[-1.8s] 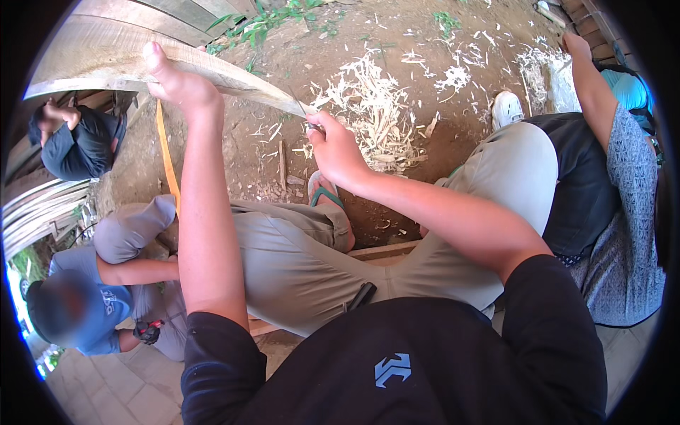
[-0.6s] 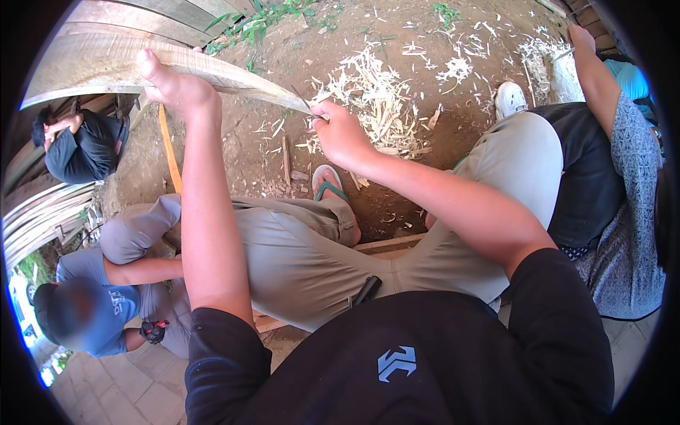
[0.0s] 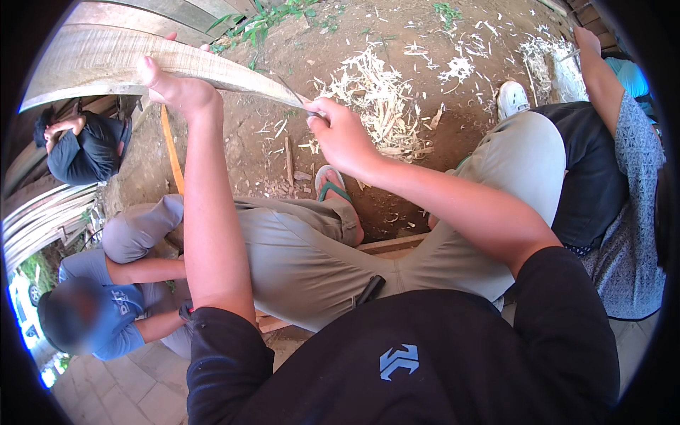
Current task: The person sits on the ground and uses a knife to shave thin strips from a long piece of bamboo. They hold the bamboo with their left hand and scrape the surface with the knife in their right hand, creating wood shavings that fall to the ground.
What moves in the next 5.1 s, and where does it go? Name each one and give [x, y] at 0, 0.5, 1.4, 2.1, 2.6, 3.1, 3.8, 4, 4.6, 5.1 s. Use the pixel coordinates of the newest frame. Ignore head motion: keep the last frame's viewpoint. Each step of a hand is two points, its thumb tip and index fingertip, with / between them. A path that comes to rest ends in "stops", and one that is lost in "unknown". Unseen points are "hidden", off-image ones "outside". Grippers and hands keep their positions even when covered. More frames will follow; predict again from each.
long tapered bamboo piece: [165, 58] [163, 61] [160, 59] [162, 58] [166, 55] [165, 56] [167, 53] [169, 52] [170, 54] [173, 46]
left hand: [142, 61]/[162, 38] [136, 69]/[167, 26] [143, 61]/[155, 49] [142, 62]/[155, 51] [144, 59]/[159, 46] [143, 64]/[159, 46] [143, 62]/[164, 39] [144, 62]/[160, 43] [146, 60]/[159, 40] [148, 54]/[170, 34]

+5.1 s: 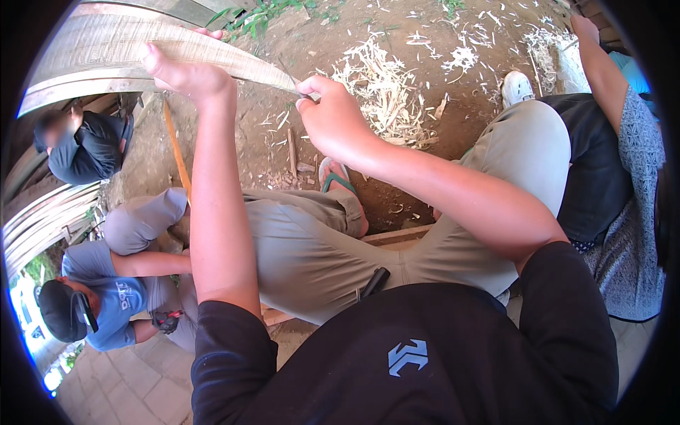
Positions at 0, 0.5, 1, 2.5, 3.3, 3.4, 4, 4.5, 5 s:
right hand: [301, 104]/[299, 96] [307, 109]/[306, 100] [312, 108]/[309, 104] [314, 109]/[310, 103] [306, 106]/[306, 98] [306, 105]/[305, 97] [307, 105]/[305, 98] [313, 113]/[311, 107] [319, 116]/[315, 107]

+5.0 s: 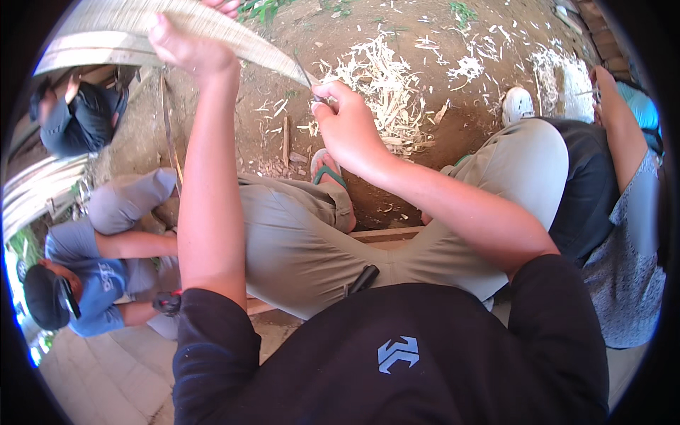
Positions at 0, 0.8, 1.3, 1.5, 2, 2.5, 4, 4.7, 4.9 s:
long tapered bamboo piece: [181, 18] [273, 54] [277, 58] [279, 58] [263, 53] [219, 35] [201, 31] [199, 27] [205, 22]
small dark knife: [312, 89] [345, 84] [359, 47] [357, 49] [331, 92] [311, 90] [314, 89] [312, 94] [327, 96]
left hand: [151, 27]/outside [183, 7]/outside outside outside outside [175, 1]/outside [166, 9]/[177, 5] [167, 7]/[184, 5] [171, 4]/[193, 3]
right hand: [322, 107]/[319, 97] [349, 97]/[353, 90] [370, 55]/[374, 52] [364, 57]/[368, 51] [328, 103]/[327, 85] [317, 111]/[314, 98] [319, 102]/[313, 93] [319, 109]/[313, 98] [325, 105]/[321, 95]

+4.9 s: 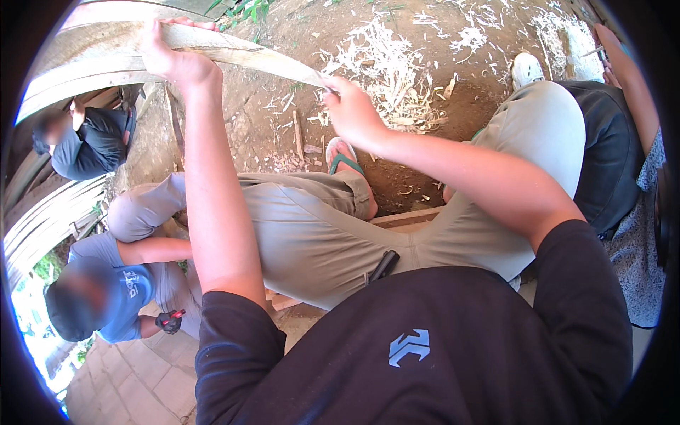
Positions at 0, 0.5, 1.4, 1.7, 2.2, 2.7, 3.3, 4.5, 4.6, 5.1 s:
long tapered bamboo piece: [185, 37] [178, 44] [171, 51] [171, 54] [174, 47] [171, 45] [169, 46] stops
small dark knife: [325, 86] [326, 90] [312, 89] [314, 93] [325, 85] [324, 88] [318, 79] [310, 84] stops
left hand: [147, 29]/[170, 22] [147, 35]/[172, 20] [124, 61]/[140, 37] [123, 63]/[138, 39] [124, 60]/[141, 33] [123, 63]/[140, 37] [127, 64]/[157, 29] [121, 71]/[157, 32] stops

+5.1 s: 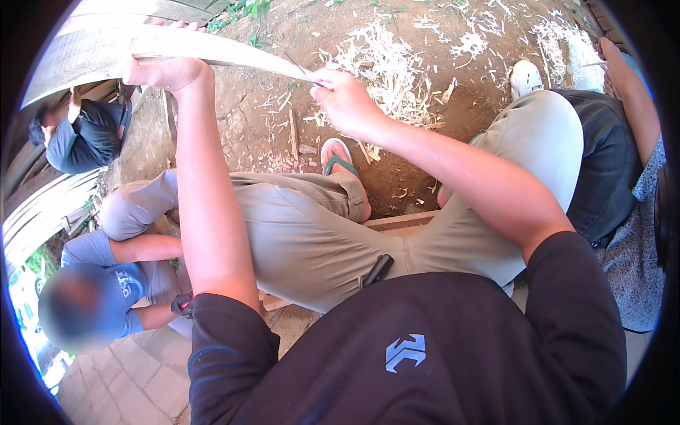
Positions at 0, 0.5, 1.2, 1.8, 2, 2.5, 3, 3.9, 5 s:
long tapered bamboo piece: [170, 42] [168, 40] [170, 34] [175, 34] [179, 40] [204, 37] [222, 48] [220, 43] [272, 43]
small dark knife: [310, 78] [312, 81] [319, 85] [318, 83] [319, 85] [331, 87] [331, 88] [332, 55] [357, 80]
left hand: [121, 61]/[159, 26] [120, 60]/[164, 19] [125, 61]/[156, 24] [130, 44]/[148, 24] [134, 41]/[144, 29] [134, 41]/[145, 26] [135, 39]/[145, 26] [127, 65]/[169, 22] outside
right hand: [313, 92]/[309, 89] [322, 92]/[316, 88] [328, 99]/[324, 90] [329, 98]/[325, 90] [328, 97]/[323, 87] [332, 96]/[328, 86] [331, 94]/[326, 86] [339, 63]/[350, 58] [362, 80]/[364, 74]

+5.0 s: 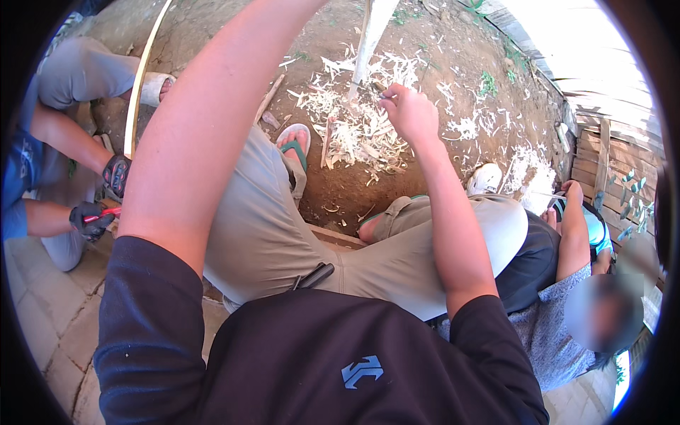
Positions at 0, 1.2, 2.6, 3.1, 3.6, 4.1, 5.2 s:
long tapered bamboo piece: [377, 19] outside outside [389, 3] [396, 0] [390, 5] [373, 12]
small dark knife: [379, 96] [369, 82] [368, 88] [370, 92] [378, 108] [370, 82] [369, 102]
right hand: [384, 100]/[388, 96] [380, 99]/[380, 95] [374, 94]/[373, 94] [378, 95]/[375, 95] [381, 106]/[379, 105] [380, 95]/[375, 96] [376, 102]/[375, 103]

